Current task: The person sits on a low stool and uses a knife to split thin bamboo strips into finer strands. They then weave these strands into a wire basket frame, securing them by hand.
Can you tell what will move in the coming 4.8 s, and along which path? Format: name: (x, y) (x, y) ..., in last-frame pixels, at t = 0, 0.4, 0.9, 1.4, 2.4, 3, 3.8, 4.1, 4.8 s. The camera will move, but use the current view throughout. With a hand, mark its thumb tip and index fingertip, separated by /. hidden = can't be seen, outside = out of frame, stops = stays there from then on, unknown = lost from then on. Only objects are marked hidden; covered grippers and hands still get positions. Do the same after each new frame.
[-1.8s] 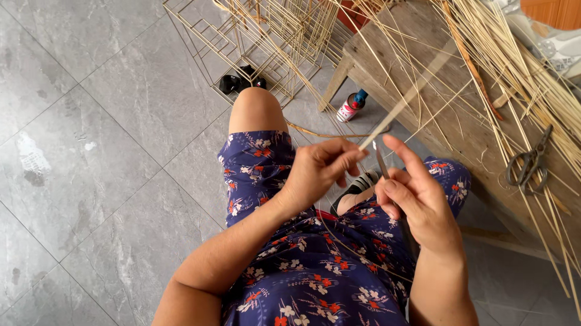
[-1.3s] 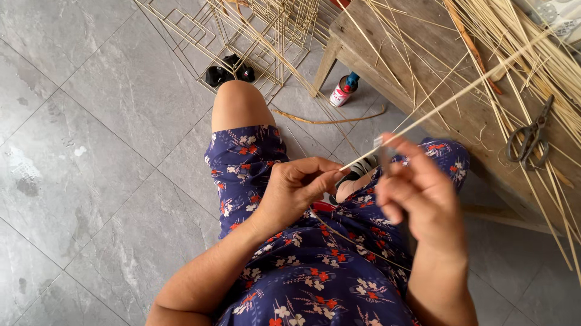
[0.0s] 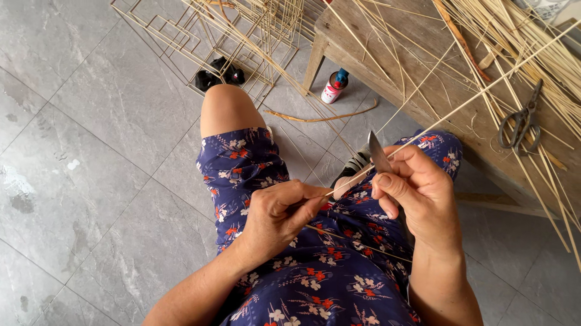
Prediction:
knife with black and red handle: (392, 186) (378, 193) (415, 173) (469, 158) hidden hidden (271, 34) (270, 47) (405, 119)
thin bamboo strip: (399, 150) (391, 151) (395, 151) (406, 153) (223, 150) (317, 115) (216, 10) (214, 15) hidden
left hand: (320, 201)/(324, 193) (326, 204)/(332, 184) (314, 202)/(323, 192) (290, 207)/(299, 197) (180, 120)/(188, 110) outside (206, 14)/(192, 6) (211, 19)/(198, 10) (223, 63)/(215, 79)
right hand: (385, 173)/(380, 157) (371, 180)/(368, 162) (411, 154)/(405, 143) (470, 131)/(465, 123) (399, 164)/(388, 151) (379, 159)/(374, 159) (260, 35)/(263, 38) (258, 43)/(262, 42) (400, 89)/(396, 92)

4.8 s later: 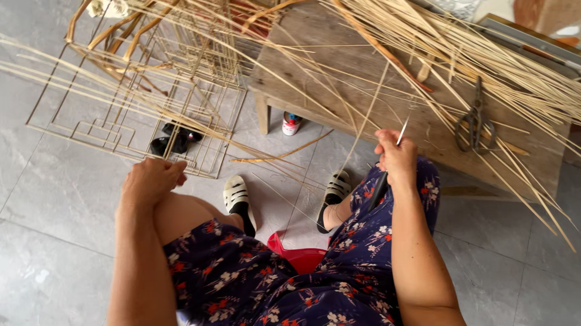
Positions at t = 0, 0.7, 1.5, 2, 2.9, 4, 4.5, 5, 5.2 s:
knife with black and red handle: (390, 163) (384, 175) (312, 67) (327, 58) (426, 94) (349, 97) (367, 54) (379, 59) (380, 53)
small bunch of split bamboo strands: (369, 110) (383, 112) (311, 65) (323, 55) (436, 49) (191, 42) (215, 48) (229, 48) (228, 49)
left hand: (183, 164)/(180, 180) (198, 179)/(183, 192) (266, 156)/(264, 156) (246, 126)/(246, 127) (231, 44)/(233, 36) (187, 40)/(199, 30) (214, 52)/(228, 44) (231, 56)/(241, 52) (232, 57)/(241, 56)
right hand: (375, 133)/(372, 134) (376, 146)/(370, 155) (301, 65)/(303, 53) (311, 61)/(317, 60) (409, 73)/(401, 82) (320, 85)/(328, 81) (356, 47)/(349, 45) (355, 47)/(364, 44) (362, 38)/(369, 40)

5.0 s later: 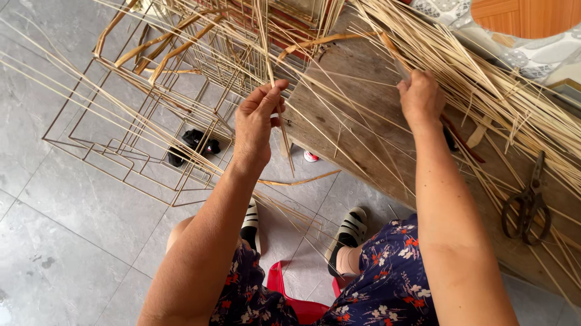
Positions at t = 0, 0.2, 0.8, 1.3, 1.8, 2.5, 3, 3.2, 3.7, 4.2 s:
knife with black and red handle: (422, 101) (425, 96) (359, 110) (392, 100) (478, 103) (395, 149) (389, 156) (400, 139) (383, 140) (436, 122)
small bunch of split bamboo strands: (270, 68) (267, 69) (241, 76) (258, 54) (373, 96) (199, 62) (202, 64) (205, 67) (342, 93) (353, 92)
left hand: (275, 89)/(286, 86) (275, 90)/(285, 88) (262, 87)/(273, 92) (248, 80)/(253, 71) (305, 131)/(314, 131) (206, 71)/(222, 63) (209, 73)/(225, 68) (220, 77)/(236, 73) (338, 130)/(351, 119) (349, 130)/(365, 134)
right hand: (399, 84)/(409, 83) (409, 77)/(416, 80) (332, 99)/(343, 104) (364, 96)/(368, 95) (447, 86)/(449, 84) (358, 145)/(365, 144) (363, 148)/(368, 148) (372, 127)/(373, 126) (356, 121)/(356, 119) (426, 87)/(431, 60)

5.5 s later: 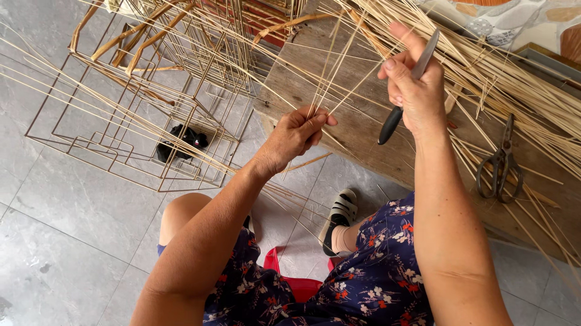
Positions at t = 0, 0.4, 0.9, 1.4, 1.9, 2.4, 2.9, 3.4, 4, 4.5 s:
knife with black and red handle: (409, 87) (366, 116) (428, 87) (394, 99) (343, 131) (322, 159) (397, 122) (395, 126) (483, 146) (504, 217)
small bunch of split bamboo strands: (332, 71) (317, 64) (297, 57) (322, 69) (297, 66) (233, 54) (168, 48) (170, 48) (339, 62) (181, 25)
left hand: (323, 114)/(335, 124) (307, 97)/(321, 104) (286, 88)/(300, 97) (317, 109)/(330, 121) (309, 92)/(324, 97) (235, 63)/(251, 73) (168, 52)/(191, 50) (186, 51)/(203, 44) (313, 85)/(310, 77) (190, 36)/(210, 45)
right hand: (388, 60)/(393, 38) (342, 99)/(349, 116) (407, 64)/(415, 31) (371, 74)/(370, 96) (317, 117)/(328, 126) (302, 166)/(311, 167) (372, 117)/(378, 113) (376, 130)/(380, 132) (456, 143)/(455, 140) (481, 211)/(475, 202)

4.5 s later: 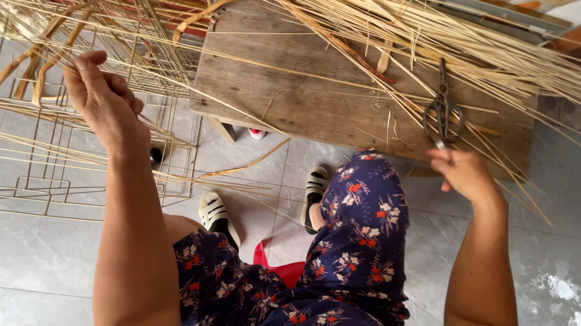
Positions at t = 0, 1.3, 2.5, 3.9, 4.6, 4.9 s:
knife with black and red handle: (451, 163) (371, 124) stops
dark metal scissors: (443, 107) (443, 107) (435, 104) (422, 142) (424, 132) (420, 97)
small bunch of split bamboo strands: (64, 50) (302, 28) (262, 32) (352, 100) (290, 104) (235, 57)
left hand: (78, 59)/(108, 63) (297, 82)/(304, 81) (242, 100)/(264, 100) (255, 172)/(269, 182) (235, 159)/(246, 171) (229, 120)/(242, 126)
right hand: (432, 162)/(426, 155) (299, 107)/(297, 103) (422, 113)/(435, 100) (409, 146)/(401, 119) (411, 142)/(415, 125) (421, 112)/(434, 93)

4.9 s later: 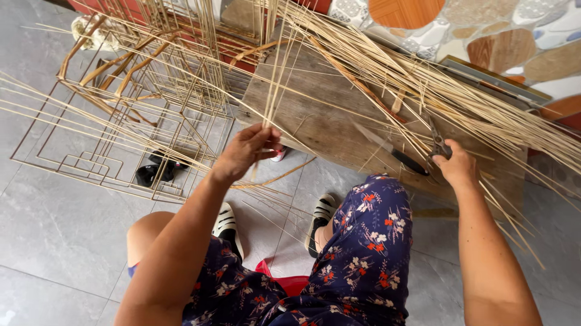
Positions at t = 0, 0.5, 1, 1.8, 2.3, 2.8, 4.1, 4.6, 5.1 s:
knife with black and red handle: (390, 149) (390, 149) (390, 149) (390, 149) (390, 149) (390, 149) (396, 195) (432, 225) (393, 258)
dark metal scissors: (436, 140) (428, 157) (428, 157) (428, 157) (428, 157) (424, 148) (455, 187) stops
small bunch of split bamboo strands: (278, 81) (270, 76) (312, 73) (291, 88) (291, 88) (291, 88) hidden hidden hidden
long pale bamboo strip: (241, 103) (241, 103) (241, 103) (228, 101) (226, 104) (204, 84) (213, 167) (245, 195) (224, 248)
left hand: (268, 129)/(277, 136) (282, 120)/(292, 119) (282, 129)/(278, 116) (249, 105)/(250, 96) (272, 91)/(282, 90) (272, 87)/(284, 87) (12, 305)/(20, 288) (47, 317)/(53, 303) (71, 325)/(77, 317)
right hand: (435, 155)/(448, 141) (289, 133)/(287, 127) (335, 92)/(337, 91) (319, 104)/(320, 102) (321, 108)/(320, 102) (420, 158)/(435, 148) (386, 202)/(384, 201) (406, 230)/(403, 204) (369, 249)/(359, 246)

